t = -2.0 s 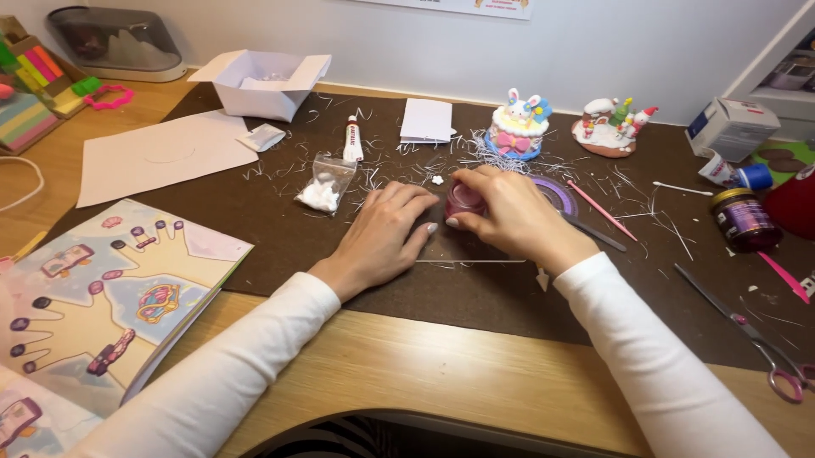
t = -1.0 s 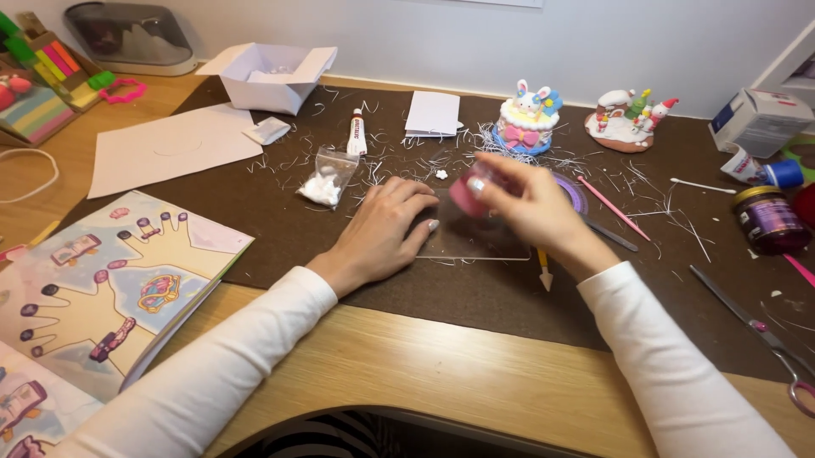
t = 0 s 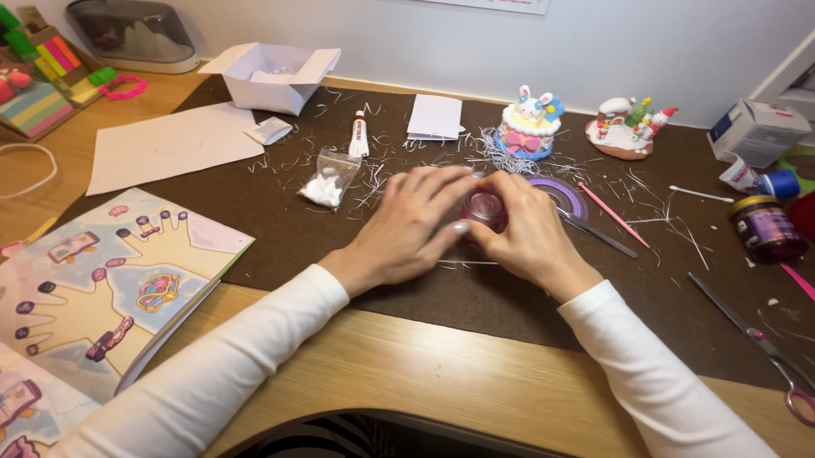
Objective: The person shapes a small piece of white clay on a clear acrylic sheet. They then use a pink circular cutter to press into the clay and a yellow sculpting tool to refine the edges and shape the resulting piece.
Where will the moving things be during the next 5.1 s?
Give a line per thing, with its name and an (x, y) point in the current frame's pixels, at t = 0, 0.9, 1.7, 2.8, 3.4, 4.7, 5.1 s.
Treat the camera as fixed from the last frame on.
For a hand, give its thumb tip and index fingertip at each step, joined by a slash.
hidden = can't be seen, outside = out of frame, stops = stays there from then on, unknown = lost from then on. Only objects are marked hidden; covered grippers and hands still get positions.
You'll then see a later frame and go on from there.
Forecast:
small round pink jar (cutter): (483, 212) (483, 213) (486, 205) (475, 211) (476, 210) (451, 181) (449, 186)
yellow sculpting tool with white tips: (539, 260) (539, 260) (539, 260) (539, 260) (539, 260) (557, 226) (589, 200)
left hand: (462, 225)/(477, 183) (482, 237)/(480, 187) (465, 221)/(461, 164) (449, 237)/(476, 191) (448, 239)/(475, 193) (443, 156)/(453, 147) (433, 156)/(458, 152)
right hand: (470, 227)/(480, 189) (469, 226)/(478, 188) (491, 193)/(492, 175) (463, 225)/(473, 182) (465, 225)/(487, 173) (546, 232)/(551, 201) (596, 175)/(577, 132)

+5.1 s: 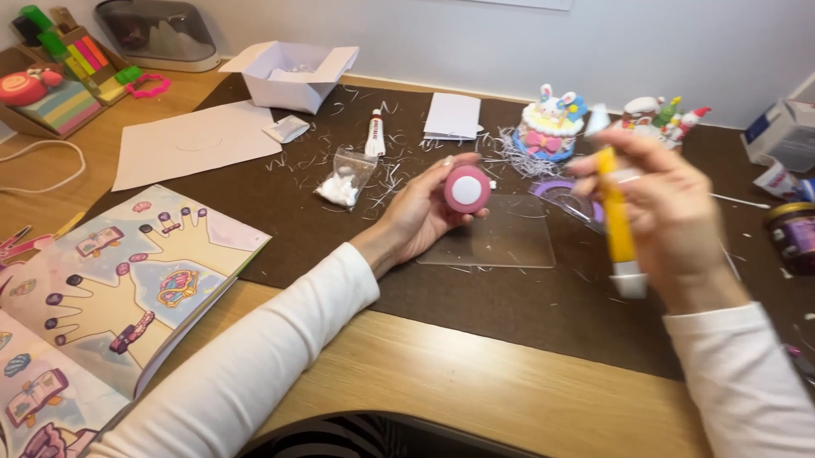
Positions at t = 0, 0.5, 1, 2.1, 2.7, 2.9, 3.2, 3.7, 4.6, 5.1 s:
small round pink jar (cutter): (466, 190) (468, 189) (475, 199) (488, 212) (491, 211) (490, 211) (491, 213) (493, 214) (495, 220) (497, 223)
yellow sculpting tool with white tips: (616, 214) (648, 175) (617, 208) (617, 191) (611, 188) (610, 188) (613, 190) (612, 189) (607, 188) (617, 182)
flat white clay disc: (466, 191) (471, 186) (475, 199) (490, 209) (491, 208) (490, 208) (492, 210) (493, 211) (496, 218) (498, 221)
left hand: (450, 159)/(476, 155) (478, 187)/(478, 155) (486, 176)/(500, 179) (506, 242)/(504, 199) (511, 243)/(507, 201) (512, 243)/(507, 200) (510, 244)/(504, 201) (509, 246)/(507, 203) (510, 252)/(511, 204) (510, 255)/(515, 207)
right hand: (622, 182)/(602, 138) (597, 168)/(577, 158) (545, 198)/(543, 183) (543, 189)/(537, 190) stops

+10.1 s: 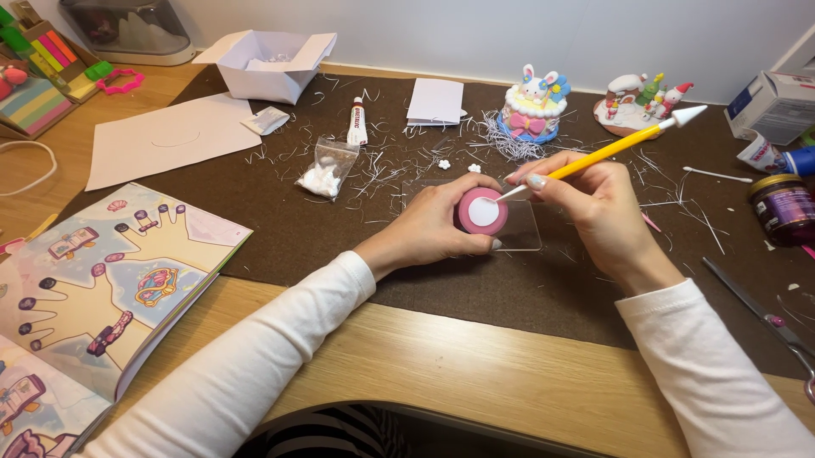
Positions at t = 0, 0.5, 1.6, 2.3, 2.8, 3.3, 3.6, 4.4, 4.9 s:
small round pink jar (cutter): (481, 212) (481, 212) (481, 212) (482, 213) (475, 211) (474, 211) (477, 210) (401, 154) (388, 149)
yellow sculpting tool with white tips: (601, 154) (594, 159) (581, 170) (620, 118) (524, 193) (526, 192) (520, 192) (554, 163) (524, 172)
flat white clay disc: (483, 211) (482, 211) (483, 213) (484, 215) (479, 215) (480, 216) (482, 217) (501, 208) (482, 225)
left hand: (492, 248)/(503, 192) (493, 247)/(503, 191) (492, 247)/(502, 190) (494, 246)/(502, 194) (490, 243)/(505, 191) (489, 245)/(506, 193) (489, 245)/(506, 194) (428, 179)/(400, 148) (411, 171)/(387, 125)
right hand: (531, 179)/(526, 181) (519, 184)/(514, 182) (511, 195)/(505, 184) (548, 165)/(535, 161) (477, 211)/(477, 187) (471, 217)/(471, 195) (474, 218)/(471, 202) (505, 197)/(505, 190) (513, 207)/(502, 190)

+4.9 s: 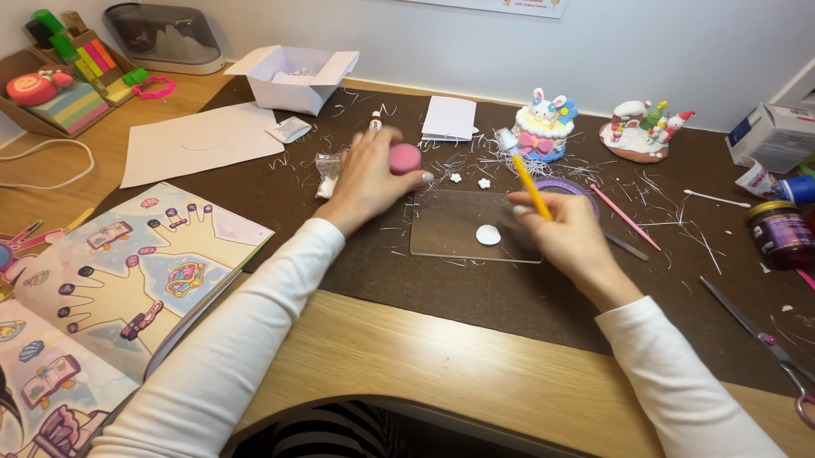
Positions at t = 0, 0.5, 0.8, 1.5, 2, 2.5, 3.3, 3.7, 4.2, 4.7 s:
yellow sculpting tool with white tips: (531, 187) (567, 173) (574, 168) (616, 173) (620, 182) (605, 254) (562, 267) (568, 265) (573, 260) (556, 265)
left hand: (425, 182)/(404, 139) (501, 287)/(500, 246) (501, 283)/(505, 236) (506, 292)/(500, 238) (500, 283)/(490, 227) (501, 287)/(491, 231) (502, 285)/(485, 224) stops
right hand: (519, 220)/(510, 203) (541, 187)/(530, 194) (545, 183)/(530, 195) (584, 165)/(535, 190) (557, 175)/(531, 187) (549, 228)/(545, 215) (518, 247)/(522, 252) (521, 241)/(526, 247) (524, 238)/(529, 245) (516, 247)/(522, 252)

